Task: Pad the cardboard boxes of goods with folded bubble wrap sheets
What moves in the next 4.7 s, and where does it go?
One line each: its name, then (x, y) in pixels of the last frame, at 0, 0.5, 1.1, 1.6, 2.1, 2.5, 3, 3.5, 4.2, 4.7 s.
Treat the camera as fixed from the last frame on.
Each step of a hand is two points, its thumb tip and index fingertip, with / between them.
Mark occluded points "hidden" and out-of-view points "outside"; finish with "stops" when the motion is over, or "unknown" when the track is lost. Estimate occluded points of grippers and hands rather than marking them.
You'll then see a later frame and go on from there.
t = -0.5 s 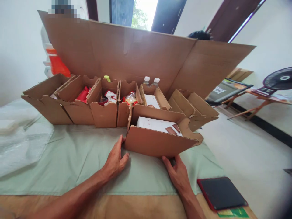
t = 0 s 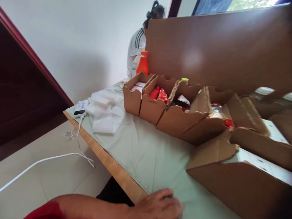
bubble wrap sheet: (102, 100) (102, 100) (102, 100) (139, 147) (148, 181) (151, 176) (159, 172) (164, 172) (163, 173) (165, 170)
left hand: outside/(189, 212) (127, 156)/(134, 149) (126, 158)/(131, 148) (133, 148)/(138, 143) (147, 158)/(144, 157) (144, 145)/(142, 146) (168, 146)/(167, 131) (138, 190)/(153, 179) (145, 190)/(153, 177) (152, 178)/(157, 166)

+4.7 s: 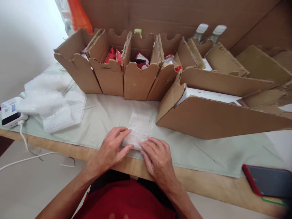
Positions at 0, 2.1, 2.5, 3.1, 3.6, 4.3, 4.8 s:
bubble wrap sheet: (139, 131) hidden (210, 88) (195, 88) (188, 94) (176, 99) (183, 101)
left hand: (129, 143)/(132, 132) (147, 139)/(148, 136) (147, 143)/(150, 139) (145, 146)/(151, 142) (146, 147)/(152, 143) (150, 150)/(155, 146) (148, 146)/(155, 144)

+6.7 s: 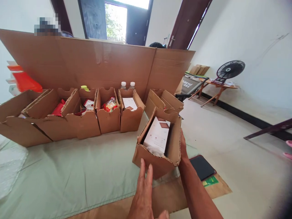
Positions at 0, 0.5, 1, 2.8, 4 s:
cardboard box with white carton: (158, 143) (160, 135) (158, 126) (145, 110) (145, 110)
cardboard box with white carton: (131, 109) (131, 109) (131, 109) (131, 109) (134, 151)
left hand: (161, 214)/(147, 164) (182, 216)/(166, 164) (173, 179)/(169, 152) (113, 209)/(103, 170) (112, 188)/(110, 158)

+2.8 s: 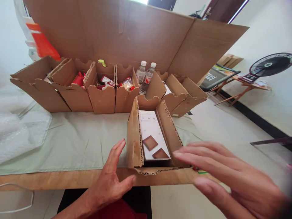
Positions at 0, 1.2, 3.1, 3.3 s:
cardboard box with white carton: (152, 137) (150, 130) hidden hidden
left hand: (130, 172)/(125, 142) (129, 157)/(128, 134) (83, 158)/(88, 146) (96, 156)/(97, 150)

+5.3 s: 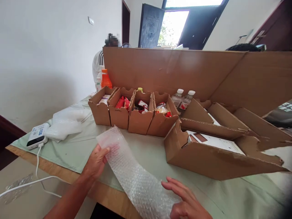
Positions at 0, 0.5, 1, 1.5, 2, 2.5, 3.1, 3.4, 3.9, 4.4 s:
bubble wrap sheet: (135, 176) (140, 175) (141, 160) (141, 154) (141, 163) (140, 169) (140, 175) (145, 170) (151, 206) outside
left hand: (112, 146)/(111, 138) (136, 140)/(132, 126) (132, 172)/(133, 155) (133, 163)/(132, 149) (130, 172)/(134, 162) (130, 174)/(135, 164) (131, 167)/(134, 158) (131, 182)/(131, 173) (152, 209)/(147, 206) outside

